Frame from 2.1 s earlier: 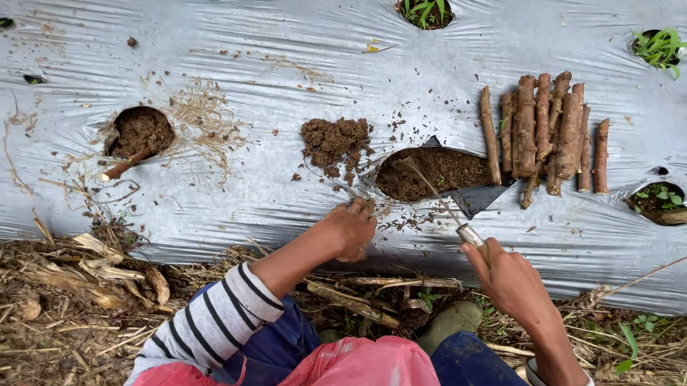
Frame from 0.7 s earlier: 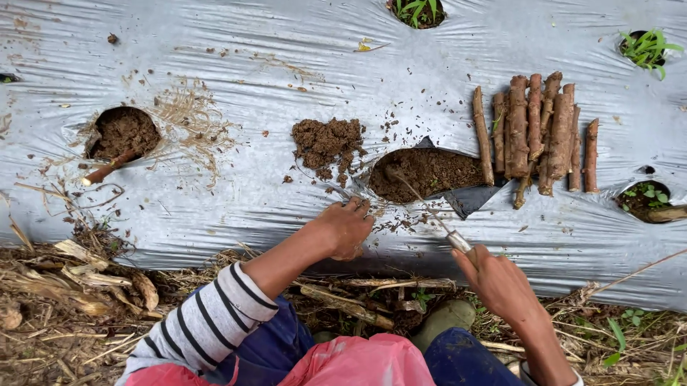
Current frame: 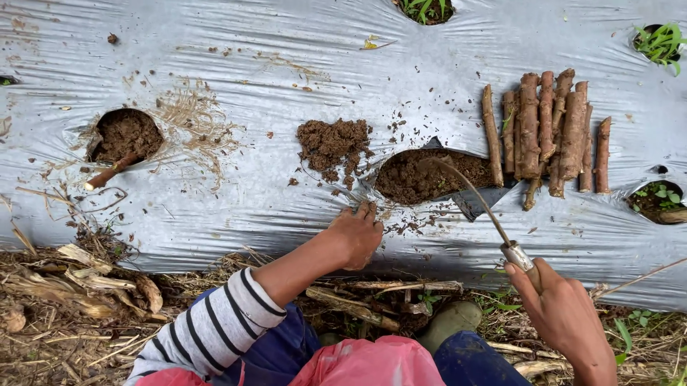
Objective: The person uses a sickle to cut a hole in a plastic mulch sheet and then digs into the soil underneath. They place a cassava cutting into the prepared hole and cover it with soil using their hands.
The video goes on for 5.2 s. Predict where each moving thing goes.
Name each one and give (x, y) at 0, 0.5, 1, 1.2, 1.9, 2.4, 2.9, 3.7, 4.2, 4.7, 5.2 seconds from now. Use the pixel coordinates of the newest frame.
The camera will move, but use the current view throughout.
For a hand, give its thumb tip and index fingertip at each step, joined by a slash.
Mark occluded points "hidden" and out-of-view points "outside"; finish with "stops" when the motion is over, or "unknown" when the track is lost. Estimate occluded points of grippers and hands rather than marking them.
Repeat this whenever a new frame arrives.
sickle with wooden handle: (509, 244) (453, 232) (488, 240) (535, 251) (504, 254) (504, 219) (490, 219) (479, 229) (460, 206) (467, 226) (442, 225)
muddy root clump: hidden hidden hidden hidden (402, 187) (386, 196) (419, 249) (396, 284) stops
left hand: (358, 252)/(370, 227) (353, 254)/(368, 232) (362, 251)/(375, 228) (367, 243)/(368, 233) (385, 186)/(392, 174) (390, 202)/(390, 197) (406, 230)/(413, 224) (354, 223)/(359, 215) (358, 233)/(361, 220) (352, 229)/(354, 220) (353, 229)/(351, 218)
right hand: (512, 270)/(532, 301) (457, 255)/(476, 267) (494, 265)/(517, 284) (535, 272)/(534, 304) (510, 274)/(513, 302) (500, 236)/(493, 262) (481, 234)/(489, 266) (480, 252)/(497, 274) (455, 223)/(469, 246) (468, 249)/(486, 270) (444, 241)/(461, 259)

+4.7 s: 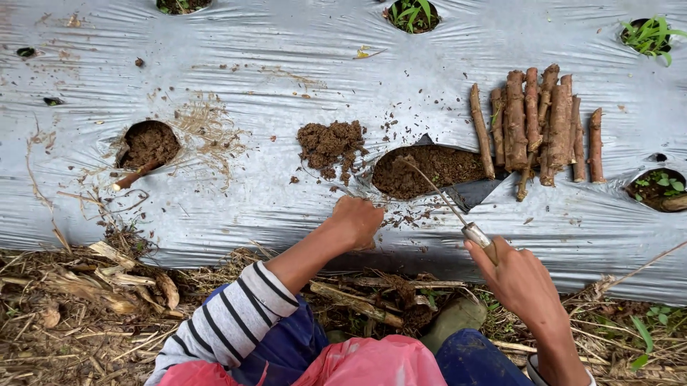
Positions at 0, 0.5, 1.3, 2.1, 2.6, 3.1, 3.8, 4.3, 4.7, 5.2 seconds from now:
sickle with wooden handle: (469, 227) (445, 228) (446, 229) (476, 199) (464, 194) (461, 193) (470, 197) (470, 200) (458, 231) (429, 231)
left hand: (361, 235)/(363, 226) (361, 235)/(359, 224) (364, 241)/(352, 233) (414, 178)/(410, 164) (408, 191)/(402, 179) (412, 186)/(403, 176) (389, 159)/(385, 147) (373, 149)/(385, 106) (366, 219)/(363, 213) (384, 213)/(382, 211)
right hand: (471, 249)/(491, 270) (446, 243)/(467, 260) (445, 246)/(465, 259) (463, 219)/(470, 239) (458, 216)/(466, 221) (451, 218)/(460, 224) (454, 224)/(466, 227) (454, 226)/(468, 233) (463, 253)/(481, 269) (425, 247)/(449, 261)

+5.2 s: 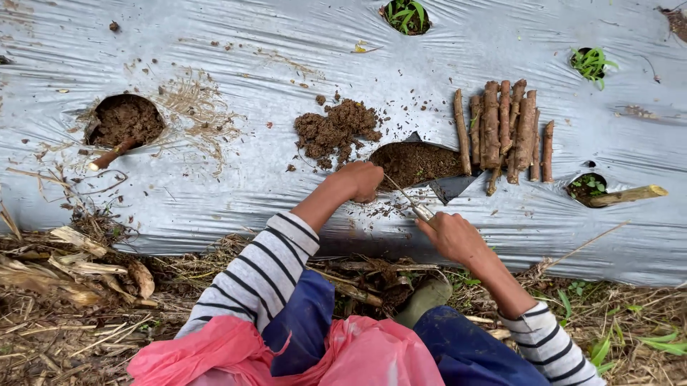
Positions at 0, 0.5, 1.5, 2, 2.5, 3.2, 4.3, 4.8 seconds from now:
sickle with wooden handle: (419, 210) (414, 208) (412, 224) (431, 225) (417, 214) (428, 215) (430, 226) (440, 229)
left hand: (367, 196)/(364, 194) (377, 199)/(382, 191) (367, 213)/(368, 188) (367, 208)/(372, 197) (374, 200)/(377, 192) (379, 199)/(379, 193) (384, 202)/(385, 196) (383, 203)/(384, 198)
right hand: (416, 225)/(435, 238) (408, 214)/(425, 236) (420, 232)/(408, 245) (432, 234)/(427, 258) (417, 220)/(413, 245) (430, 220)/(425, 246) (427, 232)/(427, 258) (439, 235)/(435, 264)

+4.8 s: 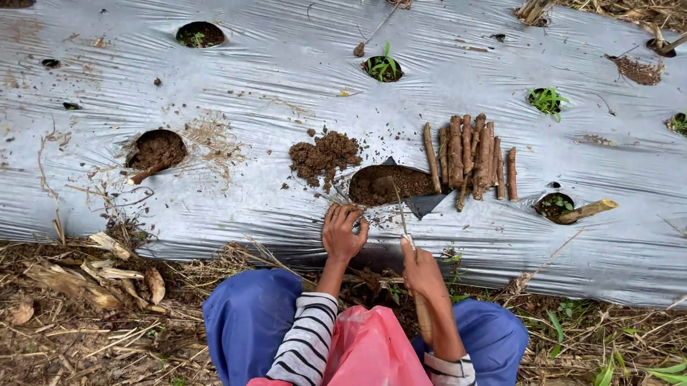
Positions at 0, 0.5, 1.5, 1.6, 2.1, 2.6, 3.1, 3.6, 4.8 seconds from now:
sickle with wooden handle: (407, 237) (404, 250) (439, 217) (442, 217) (446, 211) (434, 203) (405, 198) (417, 197) (406, 196)
left hand: (360, 218)/(361, 214) (355, 218)/(359, 214) (368, 196)/(365, 186) (369, 196)/(363, 188) (369, 193)/(360, 187) (360, 193)/(354, 186) (366, 193)/(361, 187) (341, 174)/(337, 166) (348, 199)/(355, 199)
right hand: (406, 241)/(405, 269) (404, 256)/(404, 282) (433, 224)/(430, 248) (434, 224)/(433, 249) (439, 218)/(434, 242) (426, 207)/(421, 231) (399, 214)/(407, 211) (405, 211)/(411, 210) (410, 202)/(431, 206)

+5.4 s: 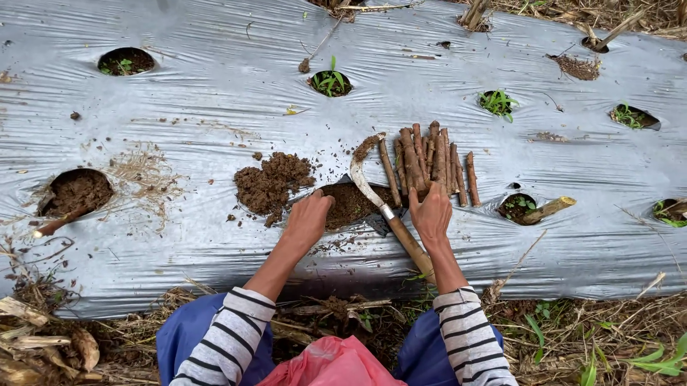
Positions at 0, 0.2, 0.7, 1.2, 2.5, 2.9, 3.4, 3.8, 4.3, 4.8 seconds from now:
thick brown cassava cutting: (413, 163) (413, 160) (351, 218) (347, 217) (342, 220) stops
left hand: (321, 210)/(333, 204) (320, 208)/(332, 203) (310, 217)/(312, 222) (309, 225)/(312, 228) (299, 227)/(305, 223) (278, 197)/(261, 174) (285, 192)/(284, 175) (303, 189)/(306, 171) (328, 189)/(323, 179) (344, 188)/(346, 184)
right hand: (414, 190)/(425, 186) (419, 195)/(427, 187) (361, 234)/(369, 224) (346, 227)/(345, 214) (341, 232)/(341, 218) (364, 235)/(366, 218) (363, 242)/(372, 228) (360, 244)/(369, 228) stops

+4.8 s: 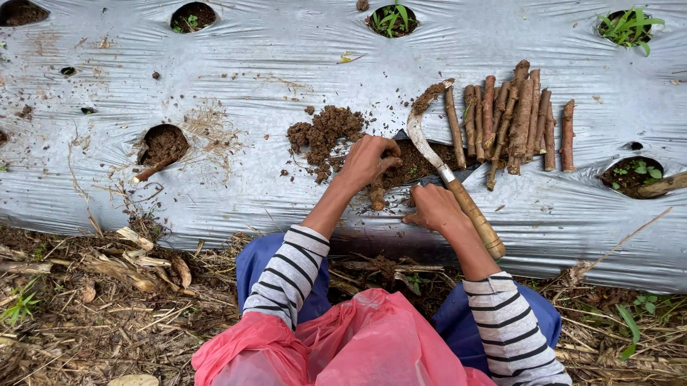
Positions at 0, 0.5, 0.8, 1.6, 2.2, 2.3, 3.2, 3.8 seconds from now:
left hand: (395, 160)/(397, 155) (392, 164)/(398, 161) (386, 167)/(390, 161) (344, 177)/(333, 146) (387, 168)/(389, 159) (391, 165)/(393, 162) (331, 151)/(331, 136) (377, 169)/(381, 160)

